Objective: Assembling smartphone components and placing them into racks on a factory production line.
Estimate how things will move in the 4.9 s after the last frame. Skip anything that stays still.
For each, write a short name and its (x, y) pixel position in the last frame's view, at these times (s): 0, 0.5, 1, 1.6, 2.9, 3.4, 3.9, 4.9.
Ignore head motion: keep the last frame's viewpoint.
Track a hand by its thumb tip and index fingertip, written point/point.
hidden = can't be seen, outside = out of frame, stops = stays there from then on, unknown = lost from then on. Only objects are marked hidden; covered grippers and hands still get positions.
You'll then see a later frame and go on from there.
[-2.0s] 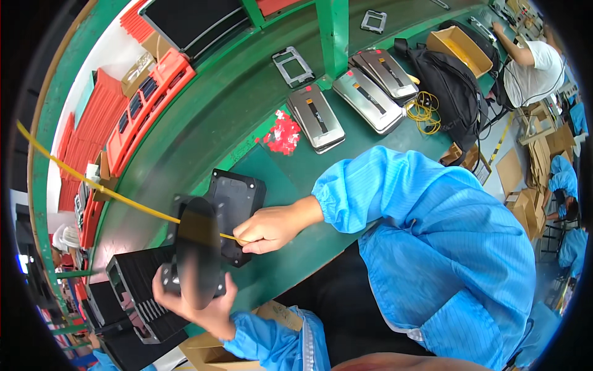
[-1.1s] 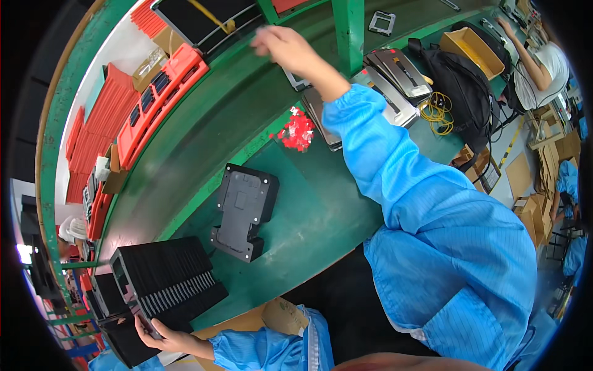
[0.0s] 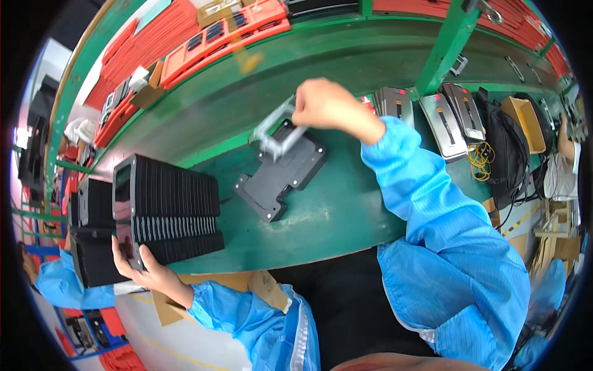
black fixture tray: (124, 211) (129, 206) (134, 201) stops
silver phone mid-frame: (281, 129) (279, 167) (274, 164) stops
phone screen panel: (397, 105) (397, 105) (397, 115) (348, 185) (357, 208) (349, 202) hidden hidden
left hand: (137, 240)/(113, 235) (135, 238)/(113, 234) (139, 233)/(109, 235) (330, 208)/(320, 180) (281, 185)/(287, 162) (268, 188)/(277, 166) (259, 188)/(268, 165) (270, 202)/(257, 171)
right hand: (304, 114)/(312, 111) (298, 151)/(300, 132) (382, 100)/(386, 94) (317, 169)/(292, 169) (270, 128)/(265, 124) (271, 108)/(268, 84) (319, 129)/(320, 127) (331, 115)/(332, 112)

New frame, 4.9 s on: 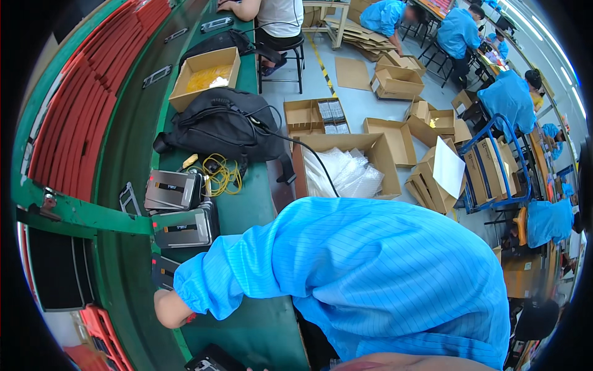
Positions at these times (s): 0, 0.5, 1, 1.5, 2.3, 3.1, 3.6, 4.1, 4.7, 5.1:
right hand: (184, 314)/(181, 311) outside outside (178, 360)/(178, 363) (205, 359)/(185, 358) (205, 360)/(186, 361) (206, 360)/(185, 360) (193, 355)/(183, 356) outside unknown

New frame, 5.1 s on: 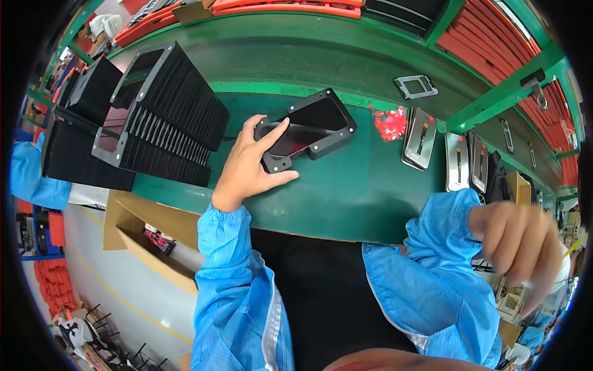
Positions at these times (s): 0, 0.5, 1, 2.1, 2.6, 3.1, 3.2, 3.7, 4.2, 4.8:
black fixture tray: (304, 132) (304, 132) (304, 132) (296, 132) (230, 109) (115, 105) (114, 101) (124, 97) stops
silver phone mid-frame: (416, 87) (416, 87) (416, 87) (416, 87) (416, 87) (416, 87) (416, 87) (369, 77) (294, 126) (295, 136)
phone screen panel: (304, 128) (304, 128) (304, 128) (301, 126) (237, 98) (116, 96) (117, 90) (122, 93) stops
thin tool on yellow elastic cord: (547, 264) (304, 216) (307, 205) (304, 193) (324, 163) (385, 26) (389, 28) (423, 48) stops
left hand: (287, 175)/(286, 122) (293, 158)/(286, 114) (292, 149)/(288, 114) (280, 170)/(273, 130) (231, 161)/(218, 115) (116, 148)/(96, 128) (114, 144)/(90, 128) (288, 177)/(262, 120) (290, 173)/(244, 116) (291, 174)/(264, 124)
right hand: (555, 271)/(532, 288) (285, 227)/(293, 219) (284, 218)/(290, 211) (289, 207)/(293, 205) (301, 171)/(302, 176) (415, 23)/(367, 17) (411, 27)/(387, 21) (379, 73)/(386, 71) (317, 119)/(325, 115) (313, 130)/(321, 126)

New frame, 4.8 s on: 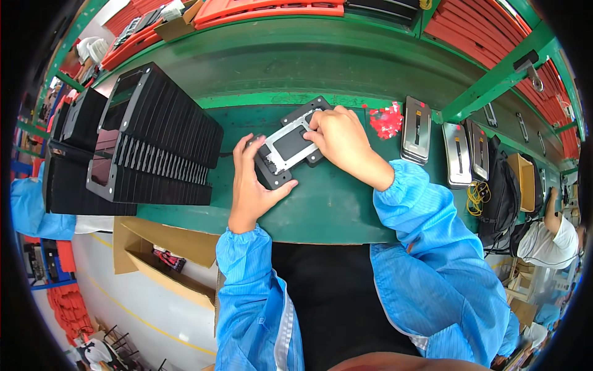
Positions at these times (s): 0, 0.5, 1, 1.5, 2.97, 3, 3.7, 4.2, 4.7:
phone screen panel: (417, 128) (417, 128) (416, 127) (399, 120) (306, 155) (303, 154) (300, 129) (303, 132) (300, 136)
left hand: (292, 182)/(260, 136) (290, 181)/(278, 156) (287, 183)/(279, 158) (310, 190)/(277, 150) (265, 168)/(307, 149) (263, 169)/(305, 148) (292, 147)/(273, 112) (301, 153)/(276, 109) (294, 154)/(272, 114)
right hand: (309, 135)/(317, 131) (309, 132)/(314, 120) (409, 113)/(411, 93) (394, 101)/(391, 87) (334, 134)/(321, 129) (329, 145)/(314, 139) (326, 97)/(315, 99) (321, 119)/(315, 104) (322, 123)/(316, 106)

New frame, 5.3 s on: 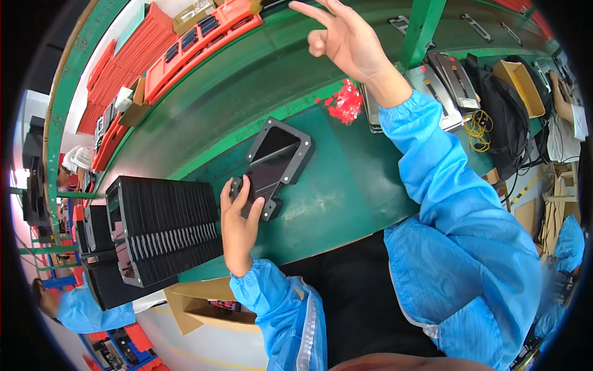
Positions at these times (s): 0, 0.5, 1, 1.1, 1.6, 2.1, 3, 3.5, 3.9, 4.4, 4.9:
black fixture tray: (273, 167) (273, 167) (273, 165) (272, 165) (242, 175) (117, 232) stops
silver phone mid-frame: (403, 25) (403, 25) (403, 25) (403, 25) (403, 25) (403, 25) (383, 30) (331, 56) (295, 81) (264, 175) (253, 188)
phone screen panel: (271, 162) (271, 162) (272, 162) (272, 162) (246, 169) (114, 227) stops
phone screen panel: (372, 109) (372, 109) (372, 109) (372, 109) (372, 109) (372, 109) (372, 109) (372, 109) (372, 109) (372, 109) (379, 94)
thin tool on yellow elastic cord: (236, 132) (293, 201) (306, 214) (305, 213) (298, 203) (293, 194) (204, 96) stops
left hand: (260, 199)/(246, 175) (261, 200)/(248, 175) (280, 211)/(252, 173) (279, 210)/(252, 173) (256, 209)/(230, 184) (127, 267)/(108, 263) (278, 215)/(234, 183) (278, 210)/(231, 180) (281, 208)/(225, 181) (284, 207)/(253, 179) (281, 208)/(239, 180)
right hand: (321, 11)/(297, 9) (282, 218)/(309, 201) (302, 226)/(316, 209) (298, 224)/(313, 208) (286, 210)/(305, 203) (285, 206)/(304, 200) (354, 40)/(373, 30) (337, 50)/(343, 46) (317, 73)/(323, 68) (284, 156)/(282, 143) (369, 78)/(370, 68)

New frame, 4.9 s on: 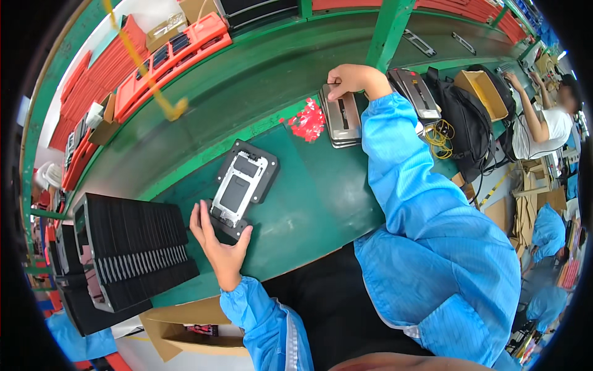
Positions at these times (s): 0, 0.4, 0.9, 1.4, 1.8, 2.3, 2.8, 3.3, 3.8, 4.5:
phone screen panel: (341, 112) (313, 117) (272, 196) (238, 214) (244, 210) (260, 211) (221, 217) (192, 243) (243, 182) (255, 172)
left hand: (250, 229)/(208, 202) (282, 223)/(233, 199) (271, 220)/(255, 184) (235, 221)/(260, 187) (237, 211)/(271, 181) (251, 208)/(284, 185) (228, 213)/(251, 179) (209, 242)/(224, 195) (236, 207)/(194, 185) (235, 203)/(193, 182)
right hand: (331, 98)/(332, 88) (294, 94)/(297, 86) (263, 157)/(256, 152) (249, 169)/(232, 171) (261, 159)/(249, 160) (268, 99)/(267, 93) (280, 142)/(278, 138) (261, 163)/(255, 170) (244, 133)/(232, 127) (242, 137)/(228, 133)

